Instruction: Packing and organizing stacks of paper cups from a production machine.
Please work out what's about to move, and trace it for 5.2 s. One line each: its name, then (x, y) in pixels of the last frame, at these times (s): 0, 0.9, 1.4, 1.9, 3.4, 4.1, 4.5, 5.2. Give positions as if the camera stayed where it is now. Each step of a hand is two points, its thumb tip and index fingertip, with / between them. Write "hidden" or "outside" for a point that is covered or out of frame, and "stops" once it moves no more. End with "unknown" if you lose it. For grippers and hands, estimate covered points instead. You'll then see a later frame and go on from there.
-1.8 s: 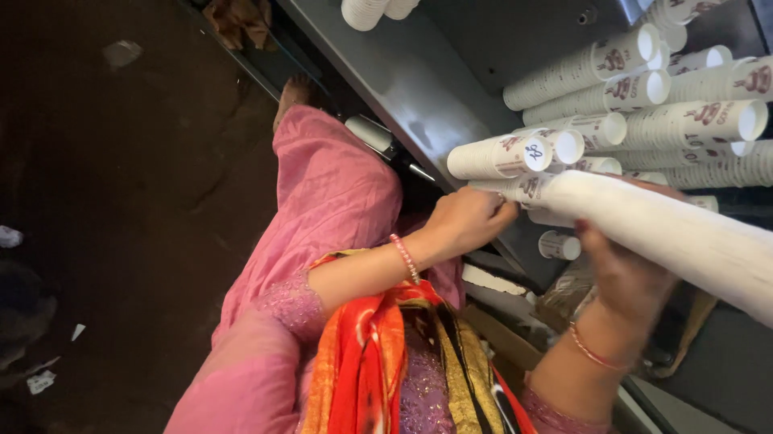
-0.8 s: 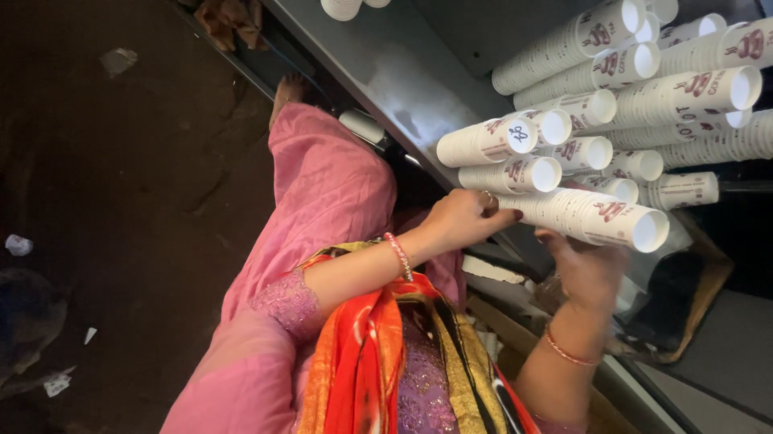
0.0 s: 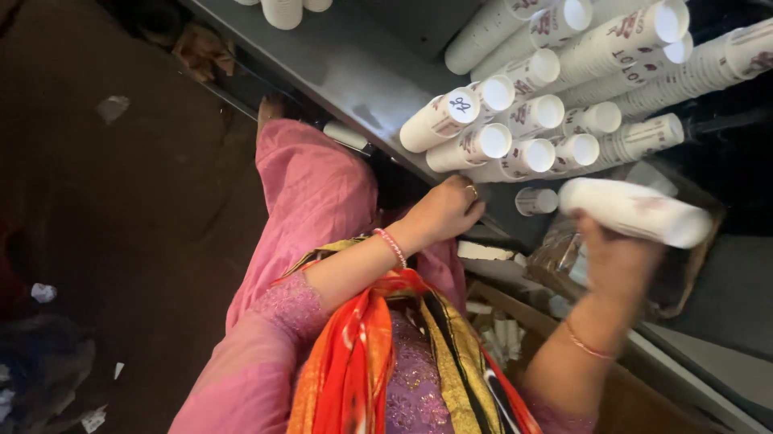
stack of paper cups: (634, 212) (479, 185) stops
stack of paper cups: hidden (278, 2) (301, 48) (461, 253) (437, 243) (503, 259) (523, 258) (464, 239)
left hand: (485, 205)/(471, 203) (300, 56)/(288, 60) (304, 108)/(276, 75) (418, 276)/(430, 240) (439, 245)/(430, 239) (452, 288)/(456, 256) (471, 283)/(460, 248) (445, 262)/(447, 234)
right hand: (578, 213)/(624, 191) (472, 219)/(490, 194) (492, 254)/(491, 232) (468, 273)/(482, 231) (526, 221)/(548, 201) (519, 286)/(517, 234) (513, 278)/(543, 235) (548, 225)/(581, 200)

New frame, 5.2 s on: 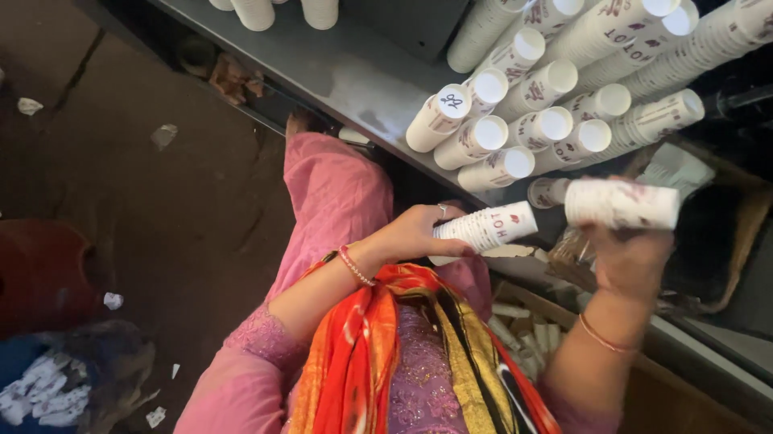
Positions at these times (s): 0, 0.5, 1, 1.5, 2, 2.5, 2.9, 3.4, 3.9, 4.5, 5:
stack of paper cups: (486, 230) (565, 234) (485, 220) (548, 257) (615, 270) (651, 208) (587, 248) (524, 203) (495, 191) (550, 234) (477, 209)
left hand: (466, 253)/(470, 226) (485, 260)/(490, 232) (478, 235)/(481, 216) (494, 191)/(521, 243) (497, 240)/(497, 246) (470, 212)/(468, 217) (487, 222)/(492, 227) (465, 202)/(472, 207) (497, 203)/(488, 208) (494, 206)/(482, 208) (445, 208)/(439, 208)
right hand: (573, 210)/(608, 183) (550, 257)/(569, 210) (581, 194)/(626, 175) (520, 278)/(527, 230) (529, 272)/(565, 227) (585, 196)/(622, 179) (535, 236)/(552, 205) (513, 208)/(544, 174) (505, 208)/(534, 171) (558, 214)/(599, 181) (477, 221)/(493, 195)

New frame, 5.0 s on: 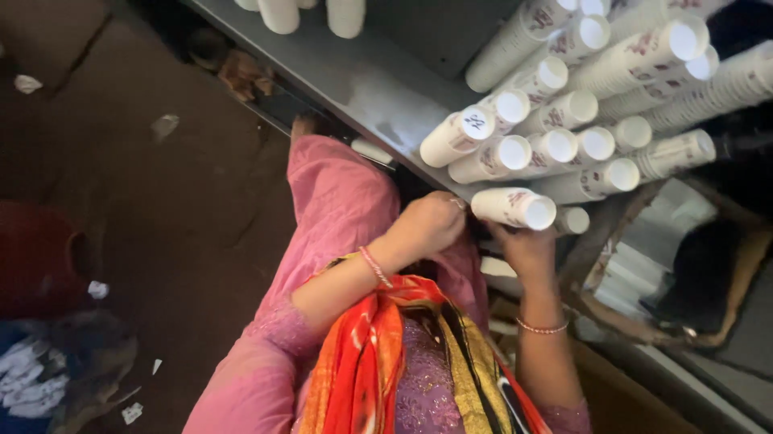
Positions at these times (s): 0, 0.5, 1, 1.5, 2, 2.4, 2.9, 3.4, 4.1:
stack of paper cups: (513, 207) (505, 193) stops
stack of paper cups: hidden (271, 4) (341, 78) (649, 258) (641, 241) (652, 220) (648, 218) (600, 238) (596, 226)
left hand: (463, 211)/(455, 211) (275, 18)/(263, 20) (347, 127)/(323, 105) (507, 246)/(511, 212) (517, 232)/(521, 193) (510, 209)/(499, 205) (524, 208)/(513, 215) (501, 208)/(483, 217) (540, 229)/(513, 236)
right hand: (490, 226)/(508, 202) (500, 242)/(516, 227) (520, 251)/(518, 235) (532, 241)/(549, 211) (546, 240)/(581, 206) (559, 225)/(597, 198) (548, 217)/(573, 196) (535, 234)/(553, 217) (564, 240)/(592, 208)

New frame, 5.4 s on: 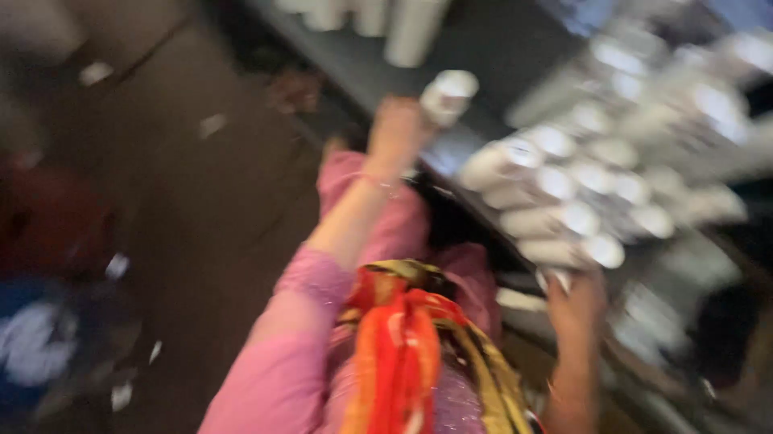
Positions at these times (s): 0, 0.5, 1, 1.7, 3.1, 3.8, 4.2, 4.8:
short stack of paper cups: (447, 99) hidden hidden (495, 83) stops
small bunch of paper cups: (554, 280) (434, 250) (334, 225) hidden hidden hidden hidden hidden
clear plastic sleeve: hidden hidden hidden hidden (663, 346) (603, 305) (585, 282) (579, 307)
left hand: (440, 132)/(420, 120) (373, 220)/(378, 217) (281, 219)/(298, 213) (397, 193)/(401, 191) (675, 284)/(685, 279) (610, 256)/(590, 257) (590, 243)/(586, 246) (590, 257)/(614, 246)

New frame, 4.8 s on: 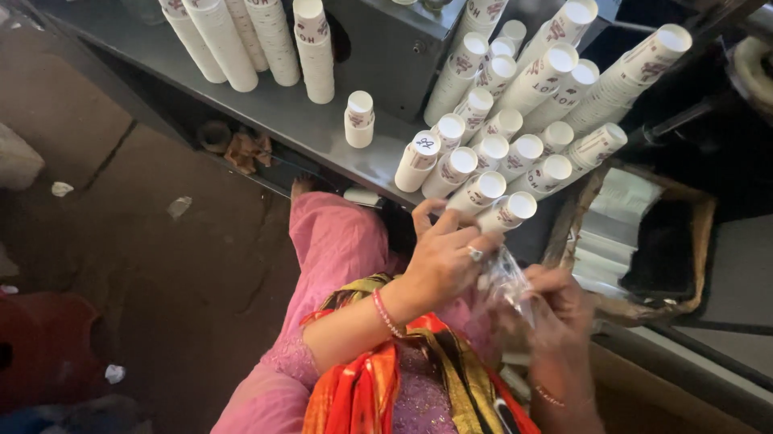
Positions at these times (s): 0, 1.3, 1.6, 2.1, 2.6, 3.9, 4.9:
stack of paper cups: (507, 213) (470, 314) (474, 317) (605, 417) hidden hidden hidden
clear plastic sleeve: (510, 289) (468, 307) (474, 315) (605, 417) hidden hidden hidden
small bunch of paper cups: hidden hidden hidden hidden (622, 134) hidden (274, 310)
left hand: (490, 245)/(502, 230) (474, 216)/(476, 214) (507, 309)/(514, 276) (504, 271)/(507, 265) (468, 262)/(473, 258) (29, 417)/(40, 417) (280, 302)/(282, 303)
right hand: (538, 294)/(536, 291) (489, 242)/(491, 239) (558, 245)/(563, 249) (594, 325)/(596, 324) (604, 138)/(620, 134) (441, 259)/(430, 263) (380, 298)/(381, 306)

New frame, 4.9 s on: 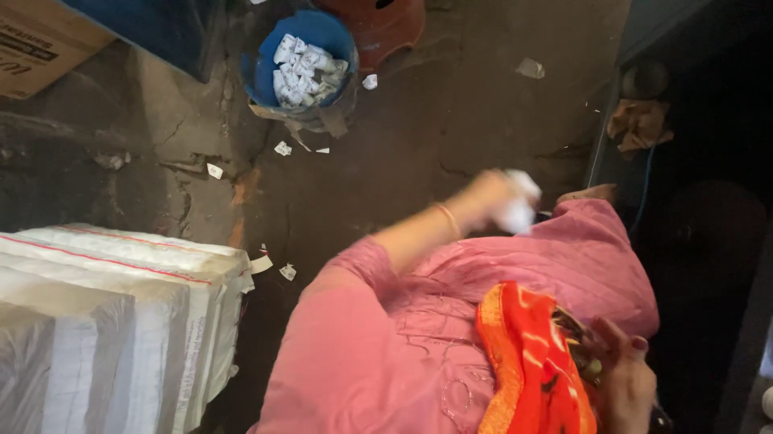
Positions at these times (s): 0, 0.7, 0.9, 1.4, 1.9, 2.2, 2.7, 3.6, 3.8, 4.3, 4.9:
short stack of printed paper cups: hidden hidden hidden outside outside outside outside (582, 304) (446, 158) hidden hidden
left hand: (533, 205)/(524, 204) (567, 229)/(564, 228) (611, 278)/(602, 273) (678, 377)/(671, 372) outside outside (608, 376)/(590, 345) (574, 329)/(568, 316) (465, 167)/(461, 167) (460, 144)/(455, 147) outside
right hand: (640, 338)/(597, 324) (633, 420)/(613, 398) outside outside outside outside outside (570, 333)/(569, 330) (572, 340)/(561, 324) (618, 427)/(614, 409) outside

